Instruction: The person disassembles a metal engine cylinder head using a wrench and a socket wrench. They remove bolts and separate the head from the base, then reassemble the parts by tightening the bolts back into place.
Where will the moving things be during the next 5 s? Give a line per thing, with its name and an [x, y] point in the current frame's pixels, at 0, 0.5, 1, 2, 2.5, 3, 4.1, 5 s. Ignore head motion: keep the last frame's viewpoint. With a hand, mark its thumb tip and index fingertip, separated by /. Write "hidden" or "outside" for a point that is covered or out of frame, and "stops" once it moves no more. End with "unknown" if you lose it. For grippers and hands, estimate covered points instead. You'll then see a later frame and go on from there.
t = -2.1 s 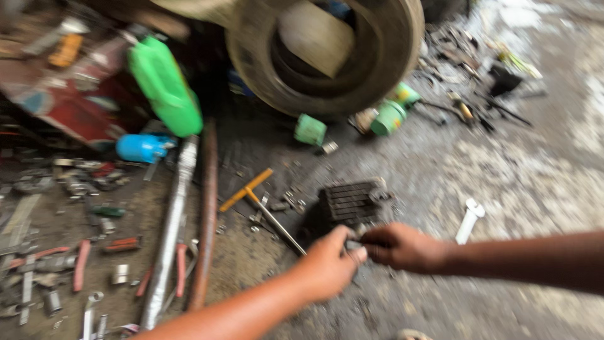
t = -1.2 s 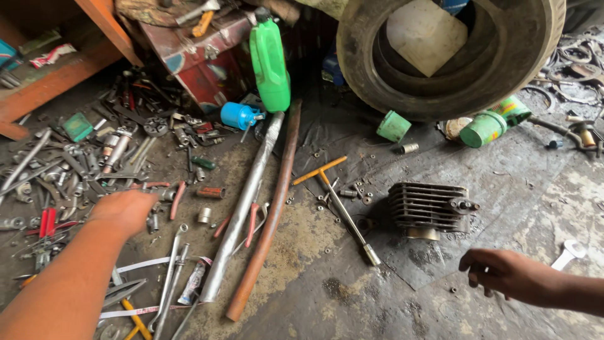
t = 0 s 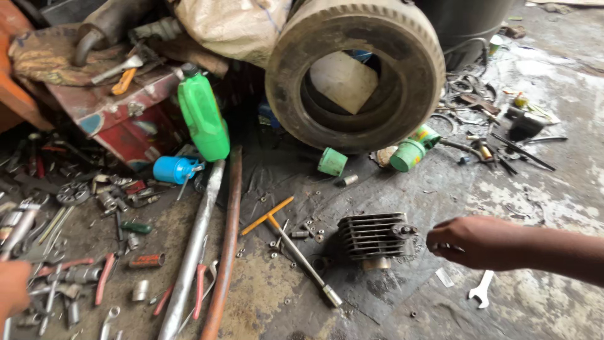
silver open-end wrench: [485, 281] [485, 281] [485, 281] [485, 281] [481, 269] [490, 284] [458, 236] [442, 235]
short silver socket extension bar: hidden hidden [327, 231] [202, 320] [181, 330] [162, 339] [199, 312] [199, 312]
left hand: [23, 297]/[28, 282] [42, 277]/[39, 268] [308, 237]/[292, 221] [180, 318]/[187, 316] [124, 333]/[130, 329] outside/[140, 333] outside/[281, 338] outside
right hand: [436, 254]/[433, 251] [431, 250]/[427, 246] [409, 252]/[393, 220] [498, 297]/[472, 275] [503, 286]/[467, 277] [501, 290]/[476, 278] [463, 237]/[467, 239] [439, 281]/[451, 274]

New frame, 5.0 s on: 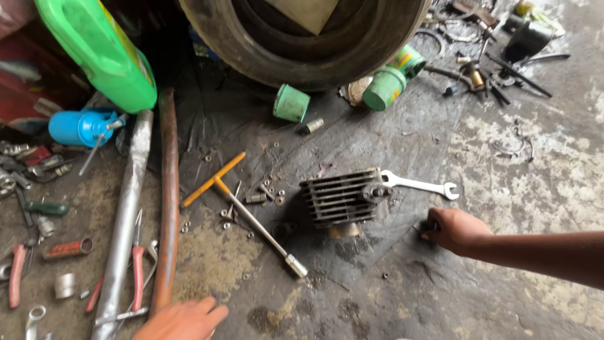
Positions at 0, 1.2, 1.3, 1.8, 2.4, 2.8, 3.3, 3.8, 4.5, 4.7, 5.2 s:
finned metal engine cylinder head: [344, 201] [344, 201] [344, 201] [344, 201] [373, 184] [353, 162] [363, 169] [366, 176] stops
small flat metal scraper blade: hidden hidden hidden hidden [418, 207] [405, 201] [411, 184] [398, 196] stops
left hand: [206, 334]/[213, 318] [269, 266]/[294, 237] [308, 250]/[341, 195] [370, 241]/[388, 160] [367, 221]/[377, 144] [359, 188]/[353, 116] [356, 205]/[363, 132] [351, 215]/[367, 139] [350, 217]/[371, 146] stops
right hand: [424, 233]/[437, 225] [449, 192]/[456, 190] [443, 189]/[457, 200] [425, 190]/[423, 186] [416, 199]/[413, 206] [407, 205]/[405, 208] [411, 193]/[413, 193] [397, 200]/[400, 197] [398, 204]/[403, 204] [398, 203]/[402, 202] [395, 203]/[400, 199]

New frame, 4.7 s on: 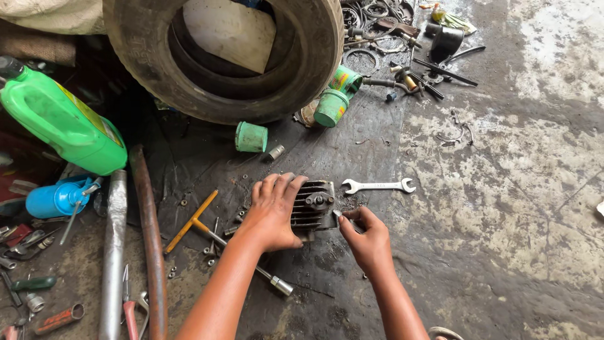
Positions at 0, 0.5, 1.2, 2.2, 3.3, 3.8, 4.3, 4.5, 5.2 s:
finned metal engine cylinder head: [305, 207] [306, 208] [306, 210] [305, 207] [304, 213] [298, 217] stops
small flat metal scraper blade: [338, 214] [334, 219] [333, 217] [333, 225] [334, 220] [351, 211] [364, 220] [371, 209] [358, 209]
left hand: [301, 244]/[303, 177] [299, 247]/[303, 178] [301, 245]/[304, 178] [299, 242]/[303, 178] [299, 243]/[304, 181] [299, 249]/[299, 182] [304, 246]/[297, 191] [354, 283]/[354, 223] [459, 279]/[443, 219]
right hand: [341, 221]/[347, 218] [338, 222]/[344, 217] [331, 222]/[344, 217] [327, 220]/[338, 221] [330, 223]/[342, 220] [345, 212]/[351, 214] [367, 222]/[363, 231] [373, 217]/[369, 225] [377, 219]/[375, 223]

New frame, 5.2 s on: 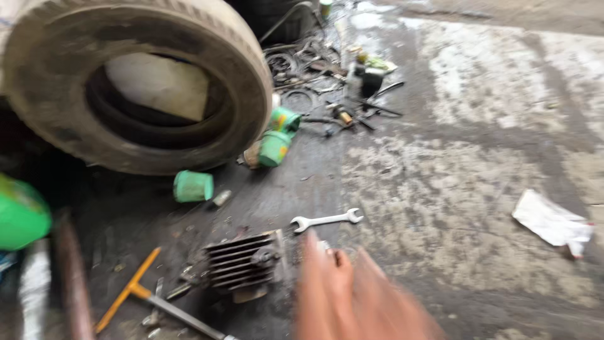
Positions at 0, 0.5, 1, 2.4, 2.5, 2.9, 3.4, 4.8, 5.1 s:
finned metal engine cylinder head: [245, 264] [245, 264] [262, 271] [261, 294] [261, 293] [255, 290] [268, 284] [257, 289] [254, 284]
small flat metal scraper blade: [325, 248] [333, 258] [347, 262] stops
left hand: [391, 326]/[371, 266] [286, 271]/[259, 229] [278, 264]/[258, 232] [264, 283]/[265, 274] [265, 277]/[264, 271] [250, 268]/[254, 259] [261, 255]/[260, 254] [238, 246]/[233, 252] [227, 242]/[227, 246]
right hand: [342, 258]/[341, 262] [336, 263]/[342, 254] [278, 268]/[286, 240] [293, 252]/[301, 250] [292, 252]/[301, 251] [291, 253]/[299, 255] [292, 254]/[298, 254] [287, 243]/[294, 244] [284, 246]/[291, 248]

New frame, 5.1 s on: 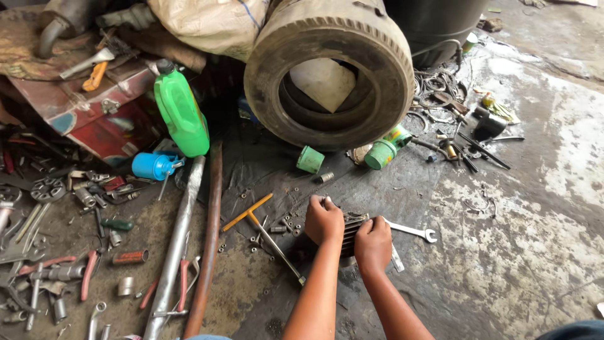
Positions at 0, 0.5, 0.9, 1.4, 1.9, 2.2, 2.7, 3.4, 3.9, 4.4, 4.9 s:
finned metal engine cylinder head: [346, 235] [343, 236] [347, 237] [346, 236] [346, 236] [346, 237] [345, 238] [346, 240] [336, 240] [328, 238] [328, 230]
left hand: [328, 199]/[325, 202] [326, 195]/[324, 200] [336, 199]/[331, 205] [337, 203]/[332, 206] [339, 206]/[332, 210] [339, 206]/[332, 209] [338, 206]/[330, 210] [334, 205]/[332, 201] [322, 202]/[320, 212] [309, 202]/[310, 215] [299, 200]/[301, 209]
right hand: [370, 220]/[372, 224] [370, 219]/[373, 223] [372, 221]/[373, 225] [371, 219]/[373, 224] [371, 220]/[373, 225] [371, 221]/[373, 226] [372, 221]/[374, 227] [376, 226]/[371, 229] [369, 230]/[365, 227] [356, 232]/[352, 222] [361, 224]/[355, 213]

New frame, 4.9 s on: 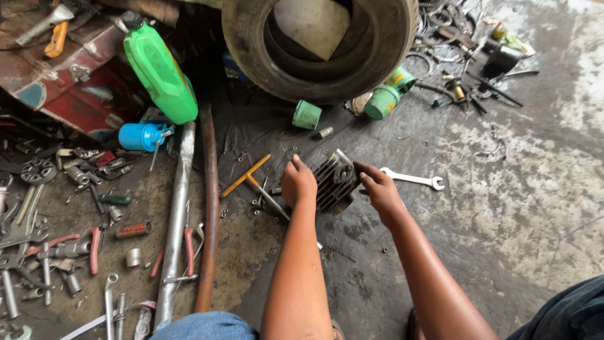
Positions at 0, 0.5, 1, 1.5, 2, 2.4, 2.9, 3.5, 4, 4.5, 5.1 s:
finned metal engine cylinder head: [328, 183] [347, 175] [334, 168] [335, 175] [342, 186] [337, 185] [338, 179] [343, 185] [341, 176] [337, 183] [334, 184]
left hand: [295, 155]/[299, 165] [330, 149]/[330, 160] [308, 142]/[312, 155] [316, 148]/[307, 162] [325, 155]/[315, 168] [323, 157]/[314, 170] [318, 149]/[310, 163] [317, 165]/[316, 171] [318, 139]/[317, 151] [316, 147]/[314, 160] [302, 163]/[302, 174]
right hand: [361, 174]/[355, 163] [374, 179]/[371, 172] [371, 168]/[366, 170] [369, 170]/[366, 172] [372, 183]/[370, 187] [371, 184]/[370, 187] [367, 176]/[365, 179] [372, 187]/[371, 184] [382, 185]/[375, 185] [430, 188]/[431, 163] [408, 191]/[425, 192]

